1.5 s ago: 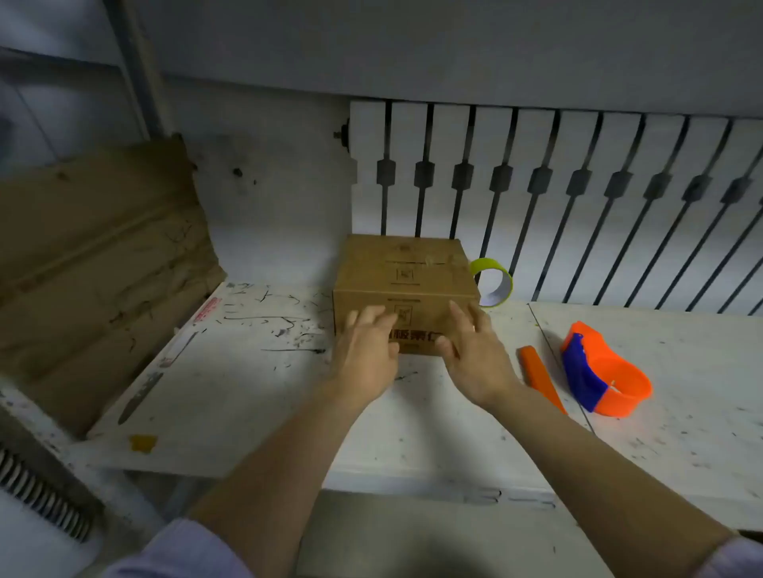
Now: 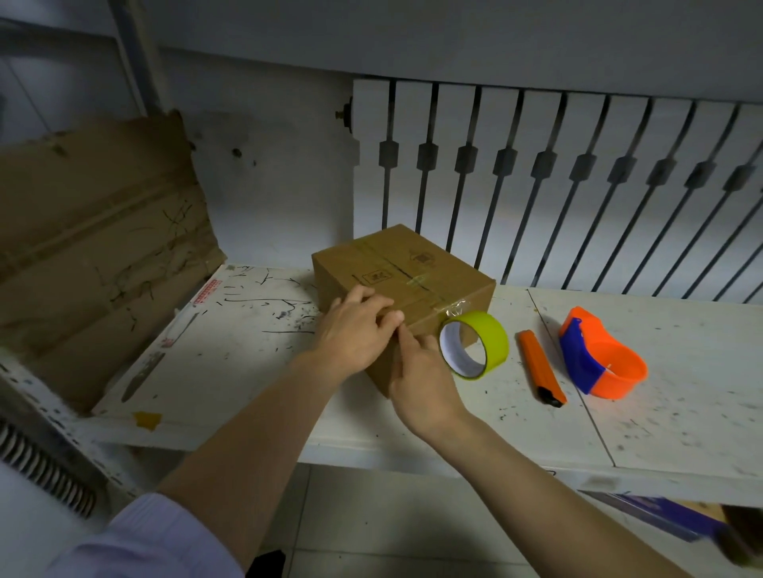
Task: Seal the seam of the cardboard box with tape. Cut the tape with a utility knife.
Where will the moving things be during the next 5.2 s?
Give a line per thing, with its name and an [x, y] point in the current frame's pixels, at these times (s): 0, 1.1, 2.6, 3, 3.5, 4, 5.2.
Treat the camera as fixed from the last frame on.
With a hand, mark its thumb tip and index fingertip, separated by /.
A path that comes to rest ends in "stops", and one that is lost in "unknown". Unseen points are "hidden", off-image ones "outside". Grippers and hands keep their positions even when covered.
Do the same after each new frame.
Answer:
brown cardboard box: [403, 292] [419, 308] [430, 311] [431, 311] [430, 319] stops
yellow tape roll: [473, 344] [473, 344] [442, 407] [442, 409] [448, 405] [447, 409] [433, 409]
orange utility knife: [540, 368] [540, 368] [540, 368] [540, 368] [540, 368] [537, 361] [485, 360]
left hand: [398, 310]/[392, 298] [416, 317]/[433, 294] [408, 319]/[435, 302] [411, 321]/[431, 299] [455, 373]/[433, 360] [448, 372]/[439, 363] [440, 376]/[438, 369]
right hand: [398, 363]/[392, 319] [477, 330]/[480, 350] [442, 373]/[430, 381] [444, 381]/[432, 383] [459, 388]/[452, 399] [528, 394]/[538, 362] [487, 379]/[474, 354]

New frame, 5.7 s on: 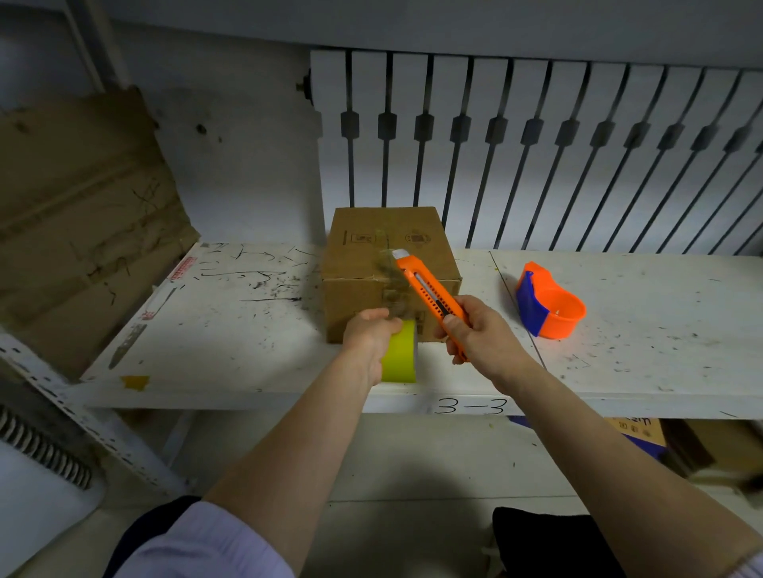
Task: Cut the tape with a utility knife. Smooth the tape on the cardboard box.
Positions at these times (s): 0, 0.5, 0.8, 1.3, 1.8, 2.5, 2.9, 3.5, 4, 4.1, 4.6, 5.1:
yellow tape roll: [397, 352] [399, 353] [403, 356] [402, 359] [404, 361] [401, 362] [400, 364] [396, 363] [376, 373] [372, 371] [349, 366] [380, 390]
orange utility knife: [432, 299] [446, 296] [442, 298] [437, 299] [434, 303] [437, 307] [437, 311] [434, 311] [427, 329] [430, 327] [398, 355] [409, 357]
left hand: [405, 322]/[396, 310] [402, 314]/[400, 313] [406, 316]/[401, 316] [408, 316]/[400, 320] [414, 321]/[401, 324] [403, 320]/[394, 324] [400, 320]/[394, 324] [394, 321]/[391, 324] [380, 333]/[377, 335] [378, 334]/[374, 335] [366, 336]/[364, 332] [397, 352]/[396, 351]
right hand: [445, 314]/[437, 302] [462, 308]/[457, 291] [457, 296]/[444, 277] [451, 293]/[436, 286] [449, 299]/[433, 291] [456, 304]/[437, 293] [451, 306]/[438, 295] [449, 304]/[435, 296] [441, 326]/[429, 316] [445, 325]/[434, 314] [414, 366]/[397, 340] [399, 352]/[402, 358]

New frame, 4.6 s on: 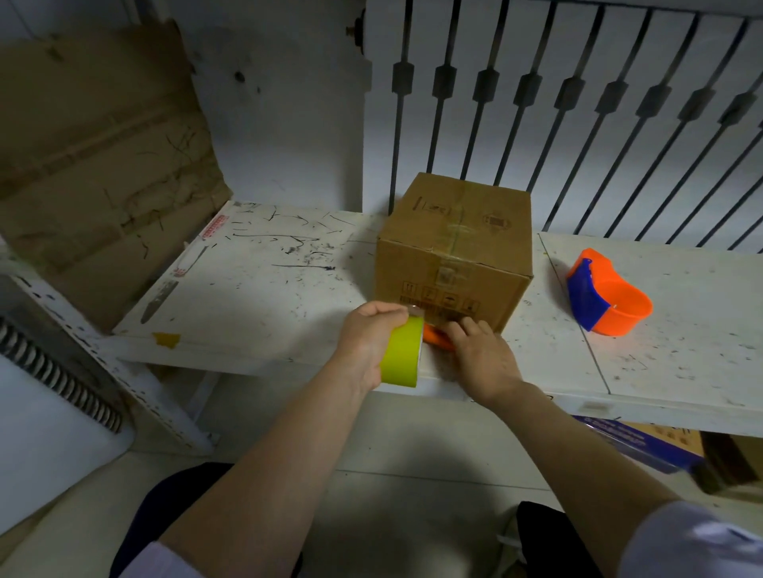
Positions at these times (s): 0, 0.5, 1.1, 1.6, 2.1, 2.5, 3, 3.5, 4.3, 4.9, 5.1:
yellow tape roll: [402, 349] [436, 379] [586, 359] [574, 327] [571, 328] [566, 312] stops
left hand: [409, 315]/[408, 311] [442, 335]/[442, 334] [553, 325]/[522, 318] [564, 333]/[538, 329] [555, 331]/[533, 328] [445, 268]/[459, 243] [423, 256]/[419, 232] [472, 252]/[458, 227] [453, 277]/[460, 231] [441, 278]/[461, 229] [448, 276]/[462, 229]
right hand: [454, 351]/[437, 321] [445, 335]/[450, 342] [570, 297]/[569, 300] [543, 283]/[543, 285] [559, 287]/[542, 273] [505, 242]/[517, 233] [518, 259]/[516, 228] [476, 255]/[475, 232] [463, 272]/[474, 238] [446, 266]/[475, 245] [449, 288]/[476, 248]

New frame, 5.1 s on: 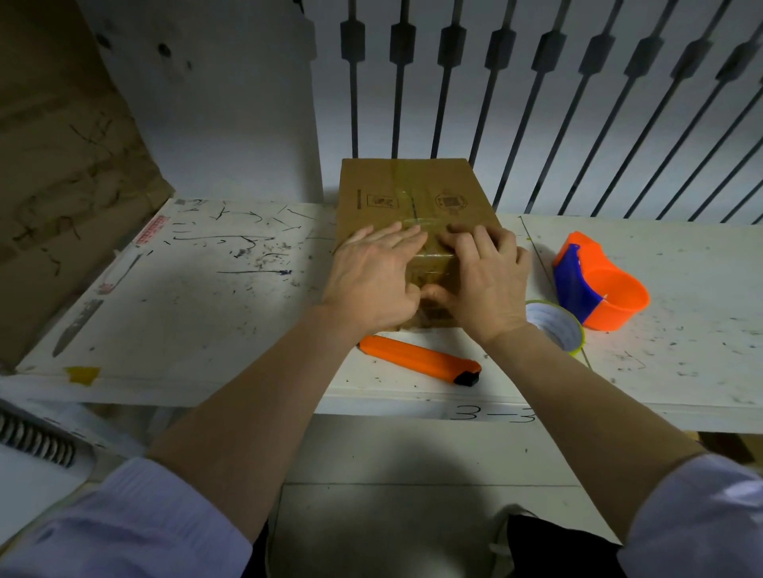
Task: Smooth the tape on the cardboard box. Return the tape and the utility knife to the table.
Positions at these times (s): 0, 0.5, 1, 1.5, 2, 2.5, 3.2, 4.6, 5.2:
brown cardboard box: [411, 240] [412, 240] [410, 240] [411, 239] [404, 230] [388, 205] [388, 206] [383, 216] [383, 216]
yellow tape roll: [552, 331] [552, 331] [552, 331] [552, 331] [552, 331] [552, 331] [552, 331] [436, 334] [391, 381]
left hand: [415, 278]/[428, 221] [427, 271]/[425, 237] [403, 288]/[423, 227] [427, 263]/[423, 224] [407, 254]/[415, 216] [405, 242]/[390, 199] [370, 245]/[406, 176] [366, 272]/[378, 281] [312, 280]/[362, 303]
right hand: [418, 291]/[447, 241] [446, 259]/[443, 234] [414, 281]/[446, 239] [446, 249]/[440, 237] [432, 247]/[424, 223] [407, 216]/[399, 193] [452, 257]/[456, 196] [442, 319]/[439, 334] [429, 333]/[411, 338]

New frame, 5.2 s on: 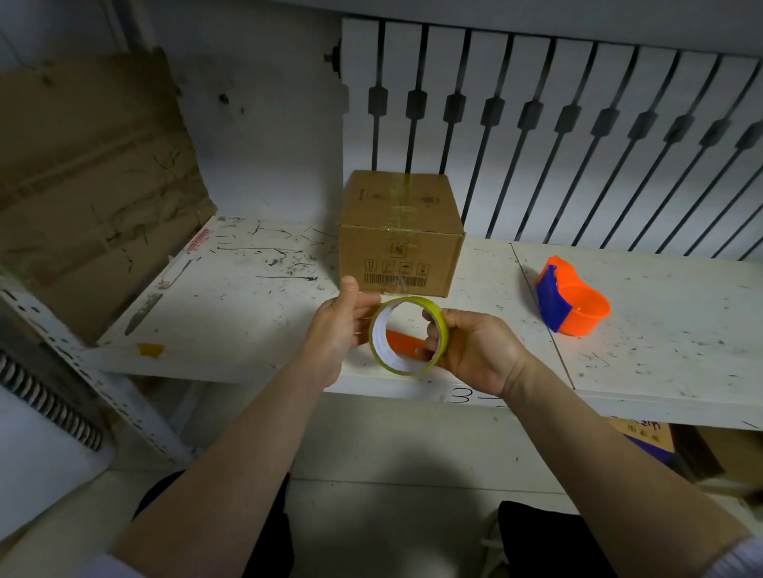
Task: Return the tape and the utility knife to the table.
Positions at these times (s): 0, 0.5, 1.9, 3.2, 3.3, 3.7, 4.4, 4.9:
yellow tape roll: [409, 335] [418, 330] [407, 356] [404, 355] [403, 354] [402, 357] [402, 338] [406, 349]
left hand: [348, 276]/[382, 297] [376, 288]/[384, 323] [395, 297]/[391, 303] [401, 318]/[403, 301] [399, 315]/[401, 301] [394, 318]/[400, 309] [388, 302]/[391, 313] [394, 305]/[398, 314]
right hand: [433, 319]/[420, 321] [442, 318]/[431, 316] [396, 321]/[404, 314] [414, 309]/[409, 316] [415, 310]/[408, 317] [413, 312]/[409, 323] [405, 322]/[405, 289] [409, 308]/[411, 315]

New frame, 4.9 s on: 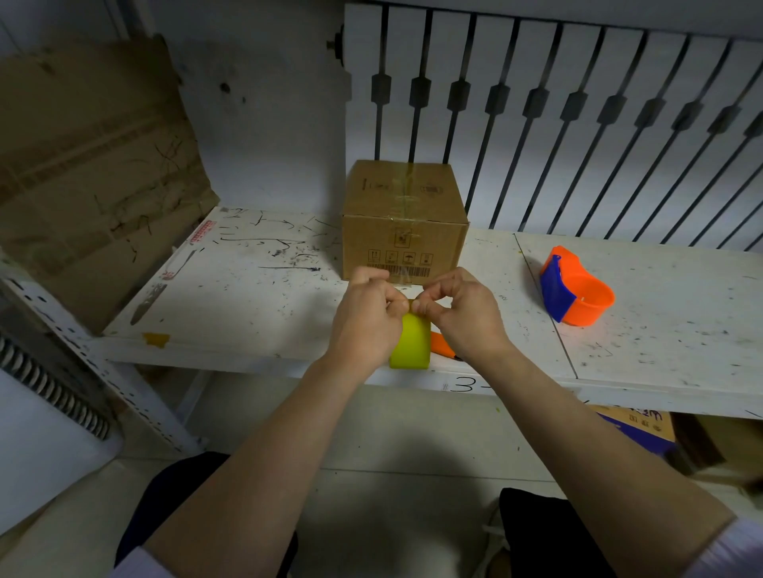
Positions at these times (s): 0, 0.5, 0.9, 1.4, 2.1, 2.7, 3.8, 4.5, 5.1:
yellow tape roll: [410, 337] [404, 334] [404, 324] [435, 306] [617, 248] [638, 302] [637, 312] stops
orange utility knife: [439, 344] [439, 344] [439, 344] [439, 344] [439, 344] [439, 344] [420, 333] [442, 316] [471, 332]
left hand: [398, 294]/[402, 303] [388, 276]/[389, 285] [406, 301]/[403, 291] [418, 287]/[415, 287] [518, 286]/[525, 290] [529, 288]/[529, 285] [396, 300]/[393, 290] [400, 327]/[399, 319] [427, 339]/[434, 338]
right hand: [413, 297]/[415, 303] [412, 297]/[416, 305] [406, 304]/[431, 284] [447, 277]/[450, 288] [615, 259]/[607, 233] [629, 314]/[617, 310] [416, 349]/[420, 320] [443, 314]/[445, 329] [473, 332]/[475, 349]

